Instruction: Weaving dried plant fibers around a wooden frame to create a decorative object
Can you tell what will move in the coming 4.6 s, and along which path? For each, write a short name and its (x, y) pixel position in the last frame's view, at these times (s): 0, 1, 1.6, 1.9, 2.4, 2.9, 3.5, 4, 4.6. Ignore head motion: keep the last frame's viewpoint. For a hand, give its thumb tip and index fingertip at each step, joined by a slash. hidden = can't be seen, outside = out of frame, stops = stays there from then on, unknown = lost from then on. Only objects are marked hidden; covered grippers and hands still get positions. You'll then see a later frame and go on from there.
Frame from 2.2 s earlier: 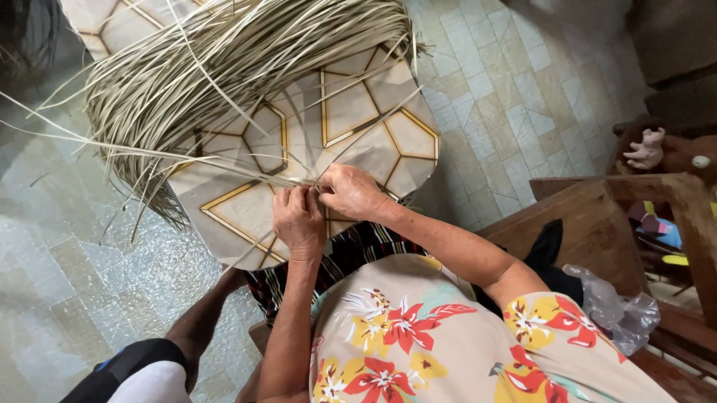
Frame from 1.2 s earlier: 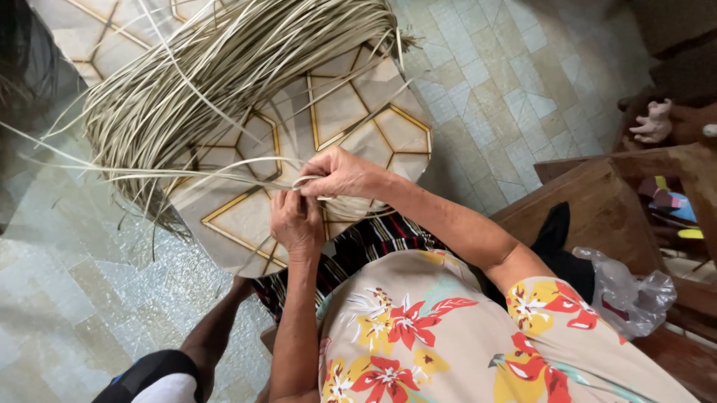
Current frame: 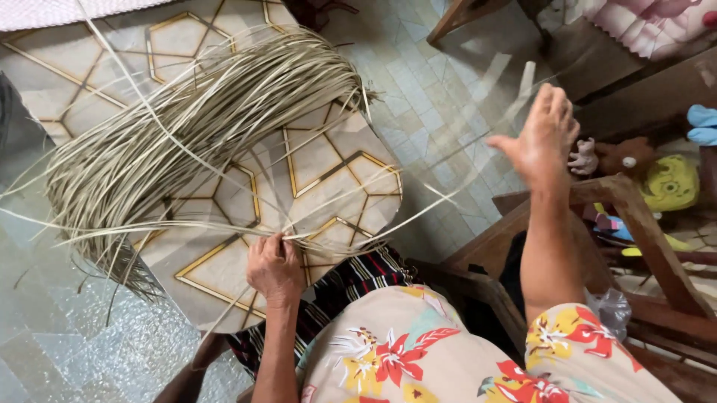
small woven knot of dried fiber strips: (282, 236) (290, 235) (288, 231) (288, 233) (289, 237) (294, 235) (305, 238) (303, 240) (293, 228)
left hand: (286, 238)/(283, 237) (151, 181)/(123, 199) (289, 236)/(278, 239) (286, 233)/(280, 237) (286, 233)/(284, 236) (290, 238)/(290, 236) (305, 239)/(304, 241) (287, 235)/(283, 234) (182, 157)/(103, 157)
right hand: (488, 144)/(546, 83) (298, 243)/(296, 233) (298, 241)/(291, 229) (297, 240)/(289, 228) (302, 243)/(292, 241) (300, 237)/(301, 236) (341, 210)/(332, 212) (309, 241)/(306, 248) (299, 231)/(313, 237)

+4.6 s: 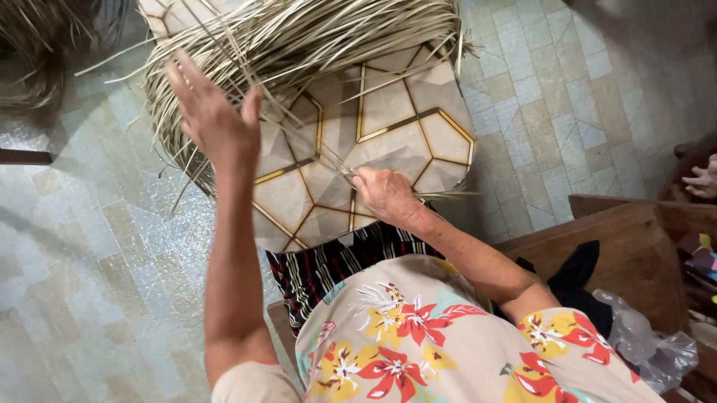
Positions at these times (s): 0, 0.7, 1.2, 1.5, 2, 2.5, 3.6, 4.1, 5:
small woven knot of dried fiber strips: (348, 174) (345, 175) (344, 179) (348, 180) (346, 187) (334, 184) (350, 187) stops
pair of long dried fiber strips: hidden hidden hidden hidden hidden hidden (376, 60) (360, 98) (322, 130)
left hand: (259, 76)/(189, 62) (344, 180)/(340, 172) (340, 178)/(335, 180) (350, 178)/(334, 184) (339, 176)/(327, 184) (315, 179)/(323, 198) (310, 183)/(321, 193) (308, 183)/(318, 189) (297, 161)/(294, 163)
right hand: (354, 179)/(366, 187) (348, 181)/(362, 188) (349, 184)/(357, 188) (355, 189)/(359, 189) (361, 142)/(365, 147) (292, 102)/(289, 106) (386, 22)/(388, 27) (361, 78)/(361, 79) (333, 121)/(325, 108)

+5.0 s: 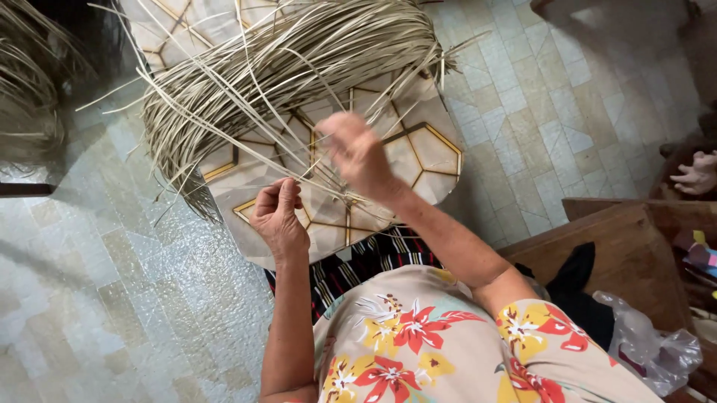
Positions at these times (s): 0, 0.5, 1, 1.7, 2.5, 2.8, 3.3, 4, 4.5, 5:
pair of long dried fiber strips: (314, 151) (309, 98) (273, 163) (290, 218) (332, 212) (358, 207) (361, 225) (337, 206) (360, 199) (338, 200)
left hand: (290, 181)/(288, 183) (262, 102)/(266, 118) (262, 158)/(267, 149) (265, 200)/(277, 201) (171, 175)/(168, 181) (166, 179)/(162, 184) (361, 219)/(368, 207) (187, 154)/(181, 156) (358, 208)/(367, 206) (341, 203)/(336, 205)
right hand: (323, 142)/(315, 131) (364, 50)/(358, 47) (276, 165)/(278, 167) (296, 239)/(305, 241) (485, 249)/(493, 256) (563, 238)/(550, 243) (356, 248)/(359, 247) (484, 270)/(486, 269) (365, 209)/(368, 212) (345, 205)/(344, 206)

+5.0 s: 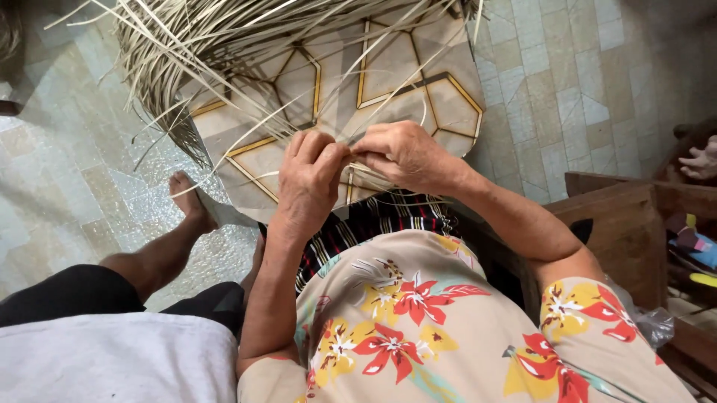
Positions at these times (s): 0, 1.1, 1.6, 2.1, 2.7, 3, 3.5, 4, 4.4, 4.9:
small woven knot of dried fiber strips: (345, 163) (349, 179) (345, 183) (341, 169) (336, 168) (333, 169) (332, 165) (328, 163) (333, 165) (337, 164)
pair of long dried fiber strips: (348, 149) (332, 176) hidden hidden hidden hidden hidden hidden hidden hidden
left hand: (352, 153)/(346, 154) (320, 172)/(317, 175) (338, 185)/(336, 179) (334, 164)/(333, 164) (330, 171)/(331, 166) (326, 168)/(328, 162) (329, 165)/(327, 164) (326, 168)/(326, 168) (327, 164)/(325, 166) (331, 160)/(329, 162)
right hand: (356, 156)/(354, 157) (360, 185)/(355, 179) (353, 193)/(350, 187) (349, 177)/(344, 175) (341, 177)/(345, 172) (334, 167)/(324, 163) (324, 162)/(315, 151) (321, 160)/(322, 158) (337, 176)/(337, 175) (339, 158)/(340, 152)

